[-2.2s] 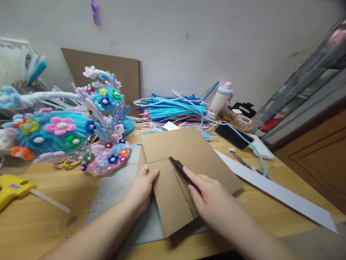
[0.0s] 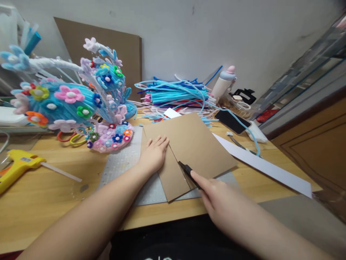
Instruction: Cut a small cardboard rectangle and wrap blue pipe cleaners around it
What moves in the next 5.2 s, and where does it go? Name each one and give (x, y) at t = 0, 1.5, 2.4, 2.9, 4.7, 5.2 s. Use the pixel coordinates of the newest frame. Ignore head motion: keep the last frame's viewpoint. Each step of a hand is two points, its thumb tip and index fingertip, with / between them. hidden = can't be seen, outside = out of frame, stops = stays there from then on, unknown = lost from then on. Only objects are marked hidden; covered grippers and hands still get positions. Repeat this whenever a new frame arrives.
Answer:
black utility knife: (189, 173) (191, 173) (204, 195) (234, 205) (223, 136) (251, 153)
large notched cardboard sheet: (192, 148) (192, 147) (191, 148) (191, 149) (219, 117) (212, 139)
small cardboard rectangle: (171, 173) (171, 174) (170, 173) (171, 175) (231, 161) (185, 166)
left hand: (166, 147)/(171, 140) (166, 147)/(170, 140) (166, 147)/(170, 140) (166, 147)/(170, 140) (217, 119)/(225, 119) (182, 141)/(198, 140)
right hand: (204, 191)/(190, 175) (202, 188)/(190, 173) (223, 217)/(202, 193) (249, 221)/(227, 189) (217, 144)/(205, 142) (235, 156)/(227, 145)

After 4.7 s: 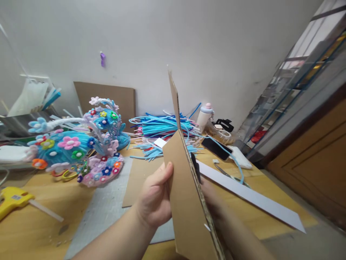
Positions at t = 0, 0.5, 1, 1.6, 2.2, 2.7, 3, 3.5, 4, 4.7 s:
black utility knife: (196, 170) (224, 186) (250, 188) (240, 198) (215, 194) (200, 186) (180, 201) (181, 207) (171, 195) (165, 180)
large notched cardboard sheet: (187, 155) (184, 174) (190, 174) (198, 166) (194, 146) (175, 169) (177, 189) (175, 195) (173, 192) (166, 195)
small cardboard rectangle: (187, 199) (148, 205) (142, 192) (166, 185) (151, 176) (145, 167) (149, 184) (146, 185) (140, 174) (141, 173)
left hand: (175, 163)/(186, 160) (147, 182)/(163, 180) (148, 187)/(156, 178) (162, 191)/(164, 180) (152, 183)/(151, 169) (139, 177)/(139, 169) (141, 190)/(144, 184) (141, 203)/(139, 188) (129, 189)/(133, 187) (128, 190)/(134, 191)
right hand: (190, 178)/(183, 176) (209, 189)/(206, 177) (224, 189)/(230, 181) (215, 198)/(219, 186) (200, 189)/(199, 185) (203, 192)/(200, 179) (187, 205)/(178, 193) (187, 212)/(176, 201) (175, 201)/(170, 192) (174, 185)/(170, 178)

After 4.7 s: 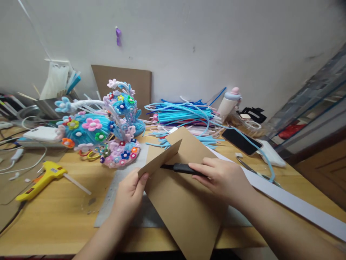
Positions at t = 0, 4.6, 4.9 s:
black utility knife: (185, 169) (205, 185) (204, 189)
large notched cardboard sheet: (187, 184) (200, 161) (200, 161)
small cardboard rectangle: (159, 159) (177, 175) (177, 184)
left hand: (148, 175)/(152, 176) (179, 181)/(171, 170) (173, 184)/(172, 173)
right hand: (196, 175)/(190, 167) (197, 182)/(191, 183) (197, 185)/(193, 180)

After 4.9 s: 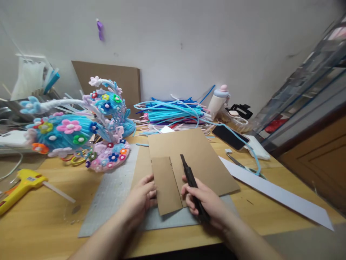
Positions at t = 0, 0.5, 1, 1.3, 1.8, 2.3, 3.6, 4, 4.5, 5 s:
black utility knife: (194, 188) (197, 198) (195, 207) (193, 213) (185, 208) (184, 213) (209, 172) (189, 174) (188, 175) (191, 172)
small cardboard rectangle: (167, 185) (166, 178) (165, 178) (164, 178) (163, 184) (162, 185) (163, 180) (165, 178) (152, 186) (153, 197)
left hand: (162, 186)/(162, 174) (165, 170)/(165, 160) (162, 169)/(163, 163) (161, 172)/(154, 154) (177, 179)/(187, 174) (177, 179)/(187, 174) (147, 171)/(145, 163) (165, 173)/(165, 178) (154, 182)/(151, 192) (150, 192)/(149, 203)
right hand: (186, 185)/(183, 180) (199, 207)/(196, 184) unknown

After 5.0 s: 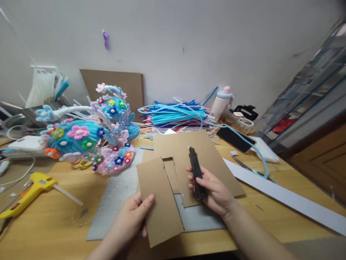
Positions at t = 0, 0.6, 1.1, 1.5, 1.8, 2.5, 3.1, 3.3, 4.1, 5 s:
black utility knife: (197, 175) (206, 179) (183, 188) (91, 198) (71, 170) hidden hidden hidden hidden hidden
small cardboard rectangle: (159, 201) (160, 194) (171, 197) (158, 194) (158, 194) (158, 194) (165, 195) (170, 199) (170, 208) (169, 204)
left hand: (155, 195)/(155, 206) (160, 191)/(157, 186) (184, 219)/(184, 208) (93, 213)/(93, 234) (76, 169)/(74, 174) (134, 204)/(133, 203) (159, 190)/(157, 188) (166, 201)/(164, 217) (161, 177)/(168, 175) (170, 192)/(173, 197)
right hand: (197, 177)/(192, 168) (207, 172)/(201, 180) (181, 200)/(177, 182) (194, 203)/(185, 193) (204, 205)/(198, 204) (185, 216)/(177, 207) (184, 215)/(175, 195) (184, 198)/(180, 184) (184, 178)/(177, 180) (182, 181)/(184, 191)

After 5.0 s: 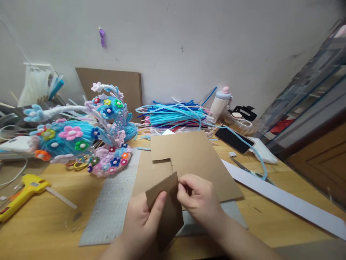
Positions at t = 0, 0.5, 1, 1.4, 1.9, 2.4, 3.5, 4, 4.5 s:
large notched cardboard sheet: (192, 160) (192, 160) (192, 160) (192, 160) (192, 160) (190, 166) (199, 176) (210, 188) (247, 73)
small cardboard rectangle: (165, 208) (159, 205) (161, 188) (157, 196) (164, 205) (155, 198) (162, 194) (159, 206) (159, 206)
left hand: (166, 196)/(170, 202) (144, 174)/(149, 172) (164, 185)/(164, 183) (160, 197)/(156, 184) (169, 213)/(172, 204) (158, 200)/(158, 192) (161, 197)/(150, 177) (137, 179)/(128, 163) (132, 161)/(121, 147)
right hand: (179, 185)/(181, 195) (210, 164)/(212, 172) (183, 192)/(187, 208) (187, 193)/(191, 210) (220, 173)/(208, 164) (214, 170)/(223, 156) unknown

